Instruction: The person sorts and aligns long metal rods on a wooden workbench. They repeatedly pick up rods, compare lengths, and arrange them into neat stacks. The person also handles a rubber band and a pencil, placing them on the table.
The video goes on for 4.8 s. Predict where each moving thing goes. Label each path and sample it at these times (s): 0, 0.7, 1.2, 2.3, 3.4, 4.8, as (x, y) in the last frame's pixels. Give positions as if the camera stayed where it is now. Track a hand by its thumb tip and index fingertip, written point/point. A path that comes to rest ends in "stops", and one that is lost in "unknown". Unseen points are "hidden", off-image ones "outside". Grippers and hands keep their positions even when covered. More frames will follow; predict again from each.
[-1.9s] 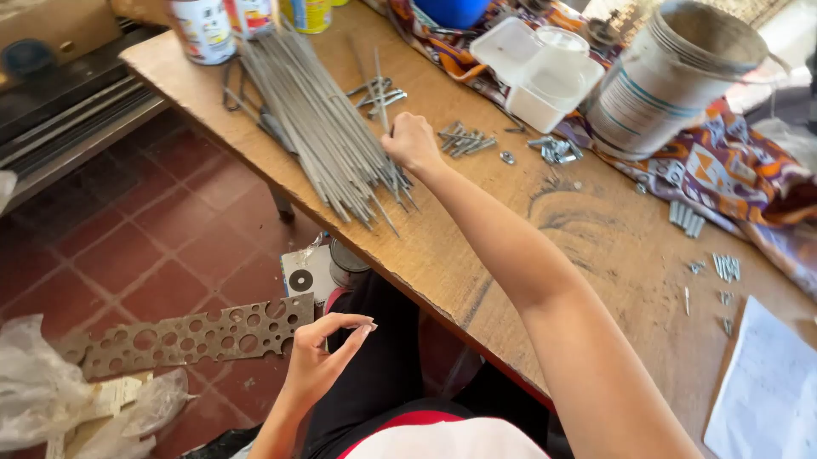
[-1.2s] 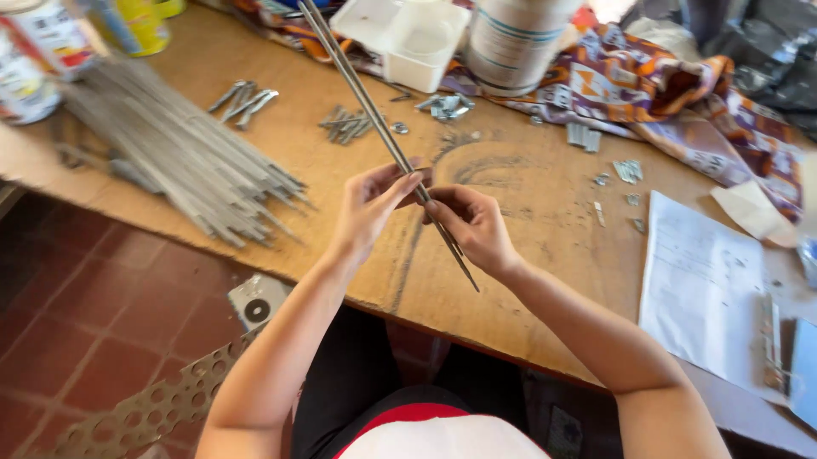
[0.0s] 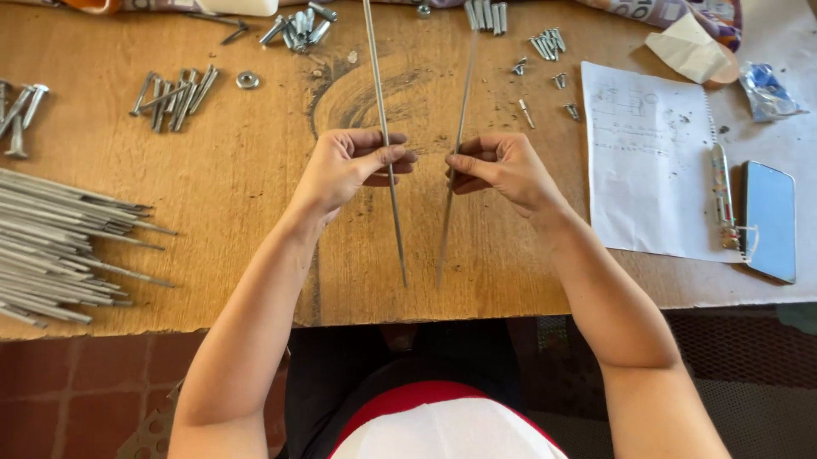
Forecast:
long gray metal rod: (456, 156) (451, 169) (434, 176) stops
long gray metal rod: (386, 138) (393, 147) (416, 172) (440, 168) (437, 176) (437, 176)
left hand: (404, 151)/(405, 142) (414, 157)/(409, 154) (437, 199)/(426, 198) (409, 168)/(413, 165) outside/(17, 247) (435, 288)/(461, 273)
right hand: (448, 160)/(451, 159) (442, 167)/(457, 181) (431, 169)/(427, 177) (430, 156)/(433, 149) (430, 164)/(431, 150) (437, 167)/(431, 162)

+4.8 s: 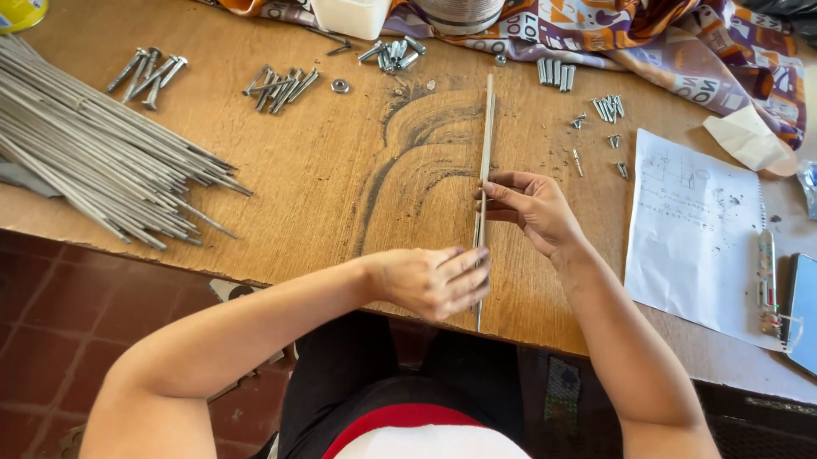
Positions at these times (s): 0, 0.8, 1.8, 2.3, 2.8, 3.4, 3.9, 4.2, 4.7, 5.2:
long gray metal rod: hidden hidden hidden hidden hidden hidden (145, 63) (445, 76) (525, 153) (505, 194)
left hand: (462, 295)/(489, 286) (484, 257)/(484, 187) (481, 318)/(512, 206) (488, 287)/(482, 163) (264, 158)/(269, 166) (168, 152)/(195, 157) (187, 99)/(194, 115) (422, 180)/(447, 179) (486, 248)/(503, 250) (464, 205)/(476, 177)
right hand: (487, 186)/(482, 182) (490, 191)/(501, 173) (472, 205)/(476, 180) (472, 207)/(477, 192) (483, 181)/(492, 165) (484, 180)/(492, 157) (485, 183)/(490, 161) (494, 173)/(484, 170) (507, 177)/(520, 160) (496, 199)/(507, 170)

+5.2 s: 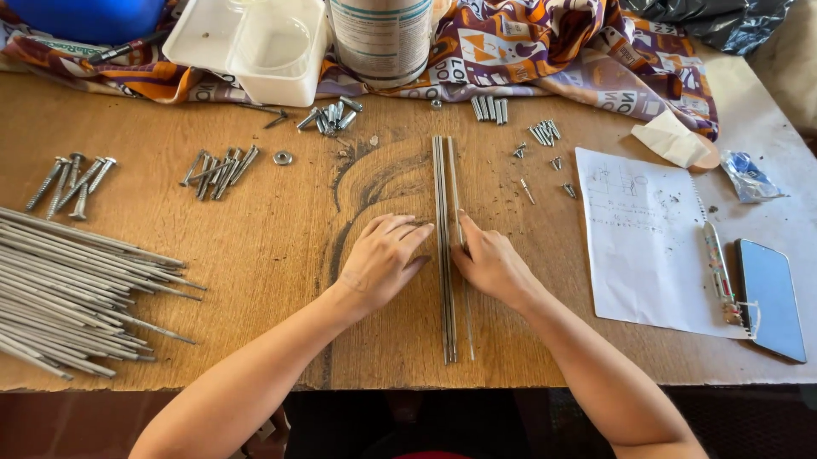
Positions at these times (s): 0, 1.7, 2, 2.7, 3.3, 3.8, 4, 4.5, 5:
long gray metal rod: hidden hidden hidden hidden hidden hidden hidden (269, 223) (453, 235)
right hand: (452, 252)/(457, 219) (800, 193)/(763, 141) unknown

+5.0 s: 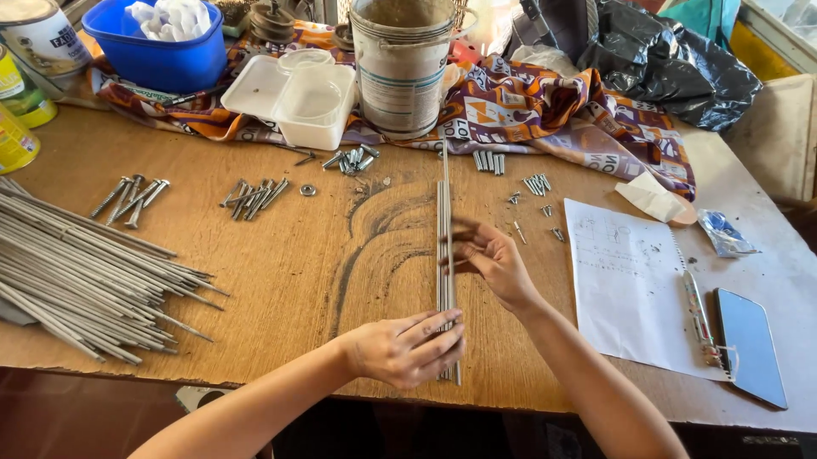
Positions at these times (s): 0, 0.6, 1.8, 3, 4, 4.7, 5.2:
long gray metal rod: (449, 255) (558, 222) (453, 274) stops
long gray metal rod: hidden hidden hidden (80, 231) (370, 168) (478, 177) (469, 179)
long gray metal rod: hidden hidden hidden (77, 234) (366, 168) (475, 177) (466, 179)
left hand: (445, 350)/(467, 350) (396, 231)/(399, 215) (222, 272)/(199, 243) (126, 265)/(139, 271) (348, 135)/(345, 112) (444, 257)/(446, 248) (442, 255)/(443, 249)
right hand: (458, 247)/(453, 224) (574, 204)/(569, 197) (454, 261)/(456, 241) (449, 267)/(448, 251) (449, 280)/(435, 266) (442, 273)/(444, 256) (437, 271)/(443, 257)

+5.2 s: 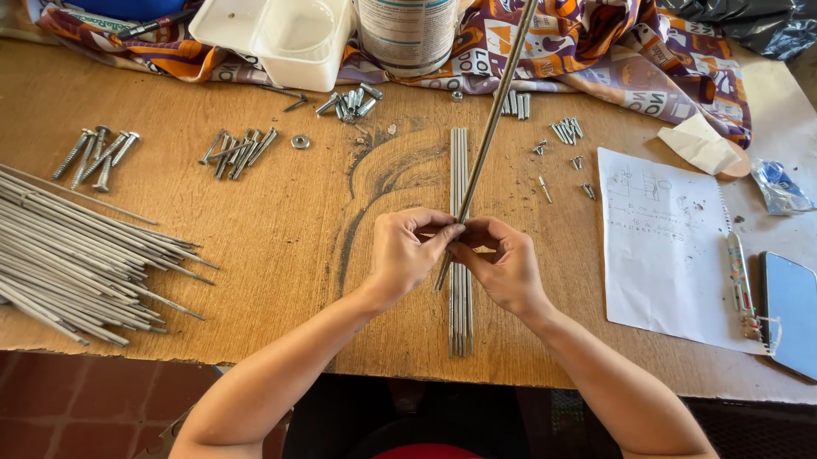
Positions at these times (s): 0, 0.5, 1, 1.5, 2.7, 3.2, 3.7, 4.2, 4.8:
long gray metal rod: (490, 134) (486, 136) (491, 140) (491, 141) (501, 147) (485, 152) (482, 174) (479, 227) (472, 245)
long gray metal rod: (486, 134) (482, 136) (468, 134) (466, 135) (442, 146) (441, 149) stops
left hand: (455, 228)/(457, 222) (448, 228)/(452, 222) (433, 216)/(437, 210) (434, 211)/(441, 208) (437, 223)/(427, 217) stops
right hand: (449, 247)/(456, 230) (449, 250)/(454, 234) (467, 247)/(464, 232) (469, 245)/(464, 228) (481, 237)/(488, 224) (477, 245)/(475, 229) (480, 251)/(488, 233) (471, 276)/(484, 269) (465, 289)/(474, 282)

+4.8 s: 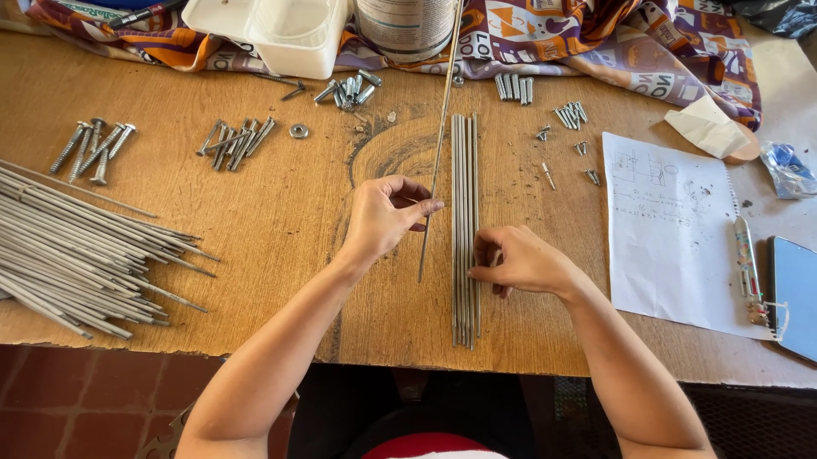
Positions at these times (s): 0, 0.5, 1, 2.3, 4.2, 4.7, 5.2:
long gray metal rod: (440, 136) (441, 138) (445, 140) (447, 141) (468, 236) stops
left hand: (441, 207)/(428, 201) (443, 208)/(430, 203) (446, 210)/(433, 205) (451, 203)/(452, 196) (289, 266)/(292, 254) (162, 253)/(180, 273) (144, 242)/(171, 260)
right hand: (469, 274)/(477, 267) (469, 281)/(473, 253) (469, 285)/(471, 260) (447, 254)/(432, 254) unknown

